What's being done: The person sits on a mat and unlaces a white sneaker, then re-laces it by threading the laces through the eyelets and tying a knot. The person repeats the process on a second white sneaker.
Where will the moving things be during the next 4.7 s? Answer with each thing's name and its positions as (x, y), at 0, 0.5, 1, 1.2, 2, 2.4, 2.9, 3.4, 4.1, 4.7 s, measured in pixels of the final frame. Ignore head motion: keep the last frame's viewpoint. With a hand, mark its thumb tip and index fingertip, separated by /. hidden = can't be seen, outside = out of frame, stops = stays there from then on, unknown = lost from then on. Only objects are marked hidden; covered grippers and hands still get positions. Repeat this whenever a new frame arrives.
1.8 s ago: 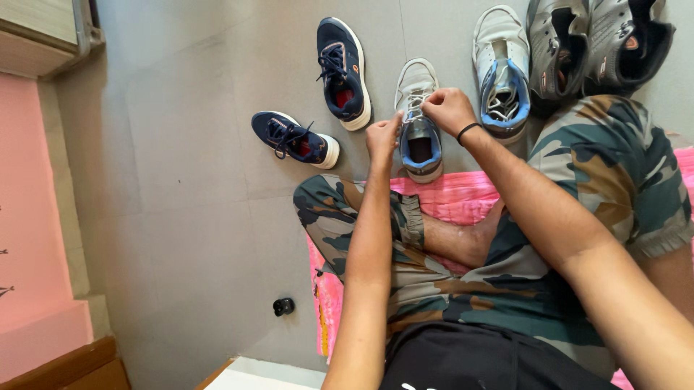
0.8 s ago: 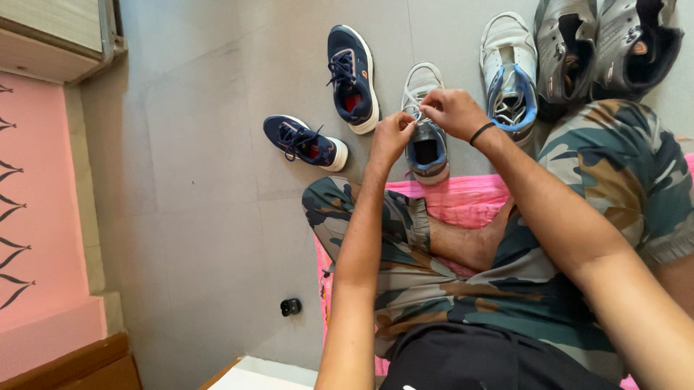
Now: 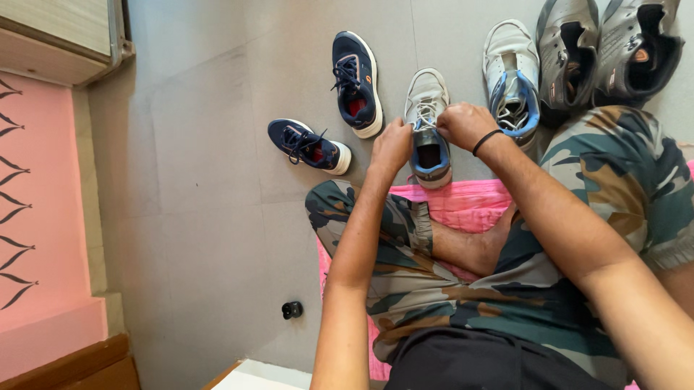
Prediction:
white sneaker with blue collar: (428, 129) (429, 129) (434, 125) (433, 127) (433, 142) stops
left hand: (408, 135)/(408, 134) (412, 136)/(412, 130) (430, 125)/(430, 114) (433, 128)/(431, 115) (424, 129)/(419, 130) (420, 134)/(417, 135) (419, 132)/(423, 133) (419, 127)/(420, 125) (419, 123)/(422, 122) (421, 131)/(420, 123)
right hand: (439, 128)/(441, 128) (434, 123)/(442, 124) (433, 103)/(432, 106) (431, 111)/(433, 114) (430, 133)/(425, 124) (423, 138)/(430, 128) (432, 130)/(428, 124) (432, 122)/(429, 116) (428, 122)/(434, 119) (439, 145)/(451, 138)

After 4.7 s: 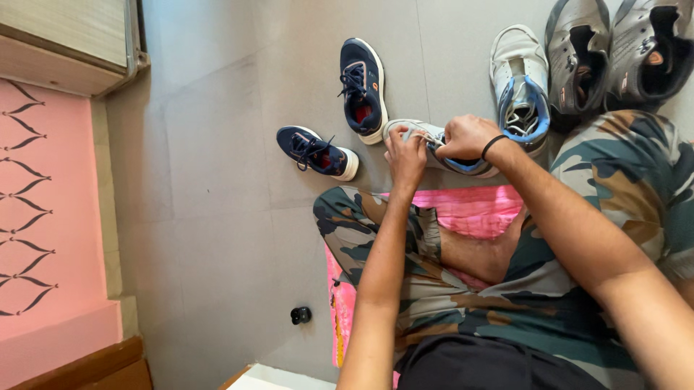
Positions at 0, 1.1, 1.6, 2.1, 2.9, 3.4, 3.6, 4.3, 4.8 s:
white sneaker with blue collar: (438, 149) (444, 144) (450, 125) (431, 82) (425, 79) stops
white sneaker with blue collar: (519, 89) (519, 89) (519, 89) (519, 89) (519, 89) (519, 89) (520, 89) (464, 115) (471, 107)
left hand: (425, 140)/(423, 133) (359, 189)/(354, 182) (361, 190)/(356, 184) (362, 191)/(357, 186) (362, 190)/(358, 186) (362, 191)/(358, 187) (363, 191)/(358, 187) (407, 177)/(406, 171) (294, 252)/(286, 249)
right hand: (443, 154)/(454, 147) (475, 174)/(475, 155) (472, 146)/(481, 133) (439, 120)/(440, 113) (437, 134)/(430, 112) (475, 122)/(479, 113) (508, 130)/(519, 114) (464, 163)/(464, 151) (473, 163)/(472, 152)

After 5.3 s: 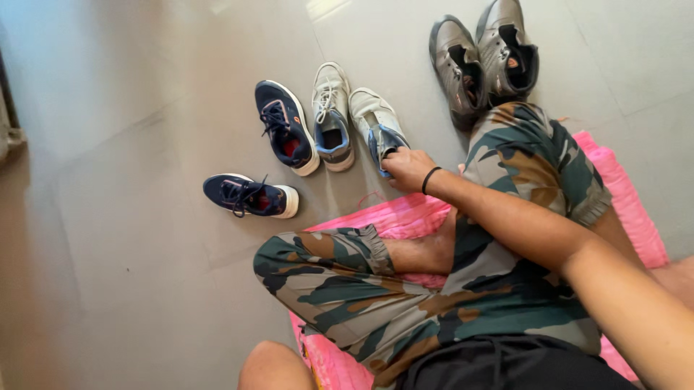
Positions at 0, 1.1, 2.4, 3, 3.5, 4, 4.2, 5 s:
white shoelace: hidden (387, 159) (398, 127) (411, 130) (417, 124) (410, 134) (418, 105) (420, 104)
left hand: (234, 292)/(226, 289) (381, 170)/(375, 168) (408, 175)/(387, 168) (399, 179)/(388, 171) (373, 188)/(364, 181) (381, 165)/(370, 153) (381, 148)/(367, 134) (385, 155)/(376, 142)
right hand: (394, 183)/(391, 173) (393, 163)/(393, 156) (452, 44)/(444, 43) (396, 162)/(395, 161) (418, 94)/(421, 96) (396, 116)/(400, 115) (394, 123)/(396, 121) (391, 125)/(393, 124)

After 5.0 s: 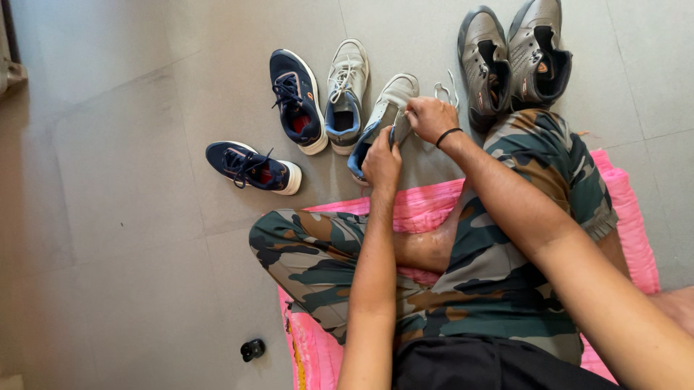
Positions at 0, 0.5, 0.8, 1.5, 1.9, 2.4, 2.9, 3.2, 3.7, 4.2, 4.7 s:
white shoelace: (441, 94) (441, 94) (440, 96) (428, 100) (437, 94) (439, 95) (440, 94) (441, 95) (442, 95) (440, 97) (429, 117)
left hand: (397, 143)/(389, 128) (397, 146)/(391, 129) (399, 145)/(393, 129) (400, 151)/(401, 132) (402, 153)/(404, 133) (403, 154)/(403, 134) (406, 157)/(405, 136) (403, 157)/(405, 135) (403, 156)/(407, 134) (405, 157)/(413, 135) (407, 159)/(414, 137)
right hand: (407, 113)/(409, 111) (408, 113)/(409, 111) (411, 118)/(413, 116) (416, 117)/(419, 114) (414, 119)/(413, 114) (405, 121)/(406, 117) (408, 121)/(408, 118) (406, 117)/(408, 116) (396, 111)/(400, 107) (392, 100)/(394, 96) (446, 71)/(448, 64)

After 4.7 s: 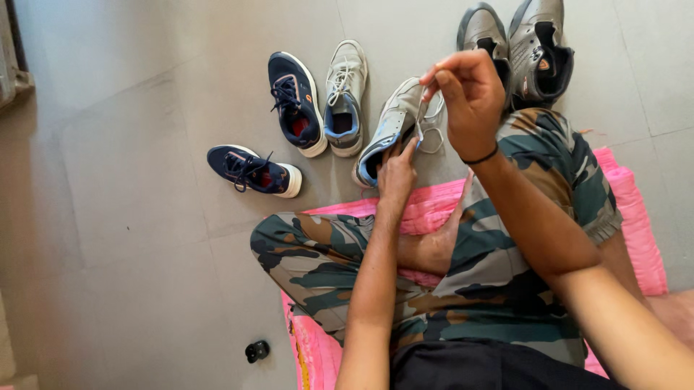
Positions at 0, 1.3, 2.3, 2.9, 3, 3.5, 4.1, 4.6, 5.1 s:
white shoelace: (427, 121) (422, 126) (414, 140) (410, 142) (410, 140) (423, 129) (422, 128) (435, 117) (447, 109)
left hand: (409, 160)/(416, 138) (404, 151)/(404, 131) stops
right hand: (443, 75)/(445, 67) (437, 94)/(428, 95) (404, 116)/(405, 114) (401, 111)/(399, 109) (401, 109)/(401, 108) (436, 104)/(435, 100) (422, 109)/(428, 109) (454, 50)/(451, 66) (495, 35)/(490, 61)

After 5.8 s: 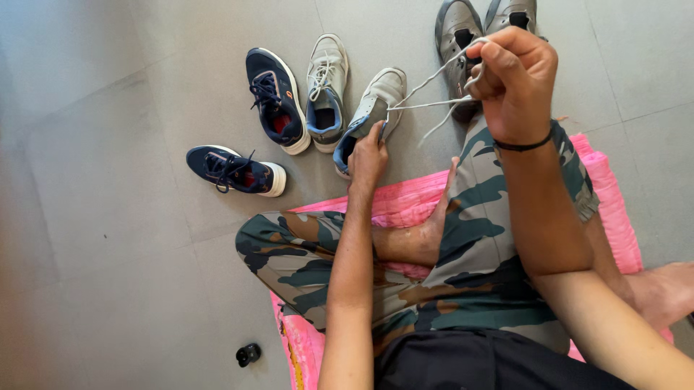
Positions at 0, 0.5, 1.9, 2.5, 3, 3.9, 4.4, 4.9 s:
white shoelace: (436, 95) (444, 101) (431, 117) (421, 125) (449, 110) (457, 101) stops
right hand: (493, 50)/(481, 62) (515, 64)/(500, 87) (446, 76)/(460, 65) (418, 119)/(427, 114) (384, 122)/(394, 124) (394, 101)/(393, 110) (396, 99)/(404, 105) (391, 110)/(395, 119)

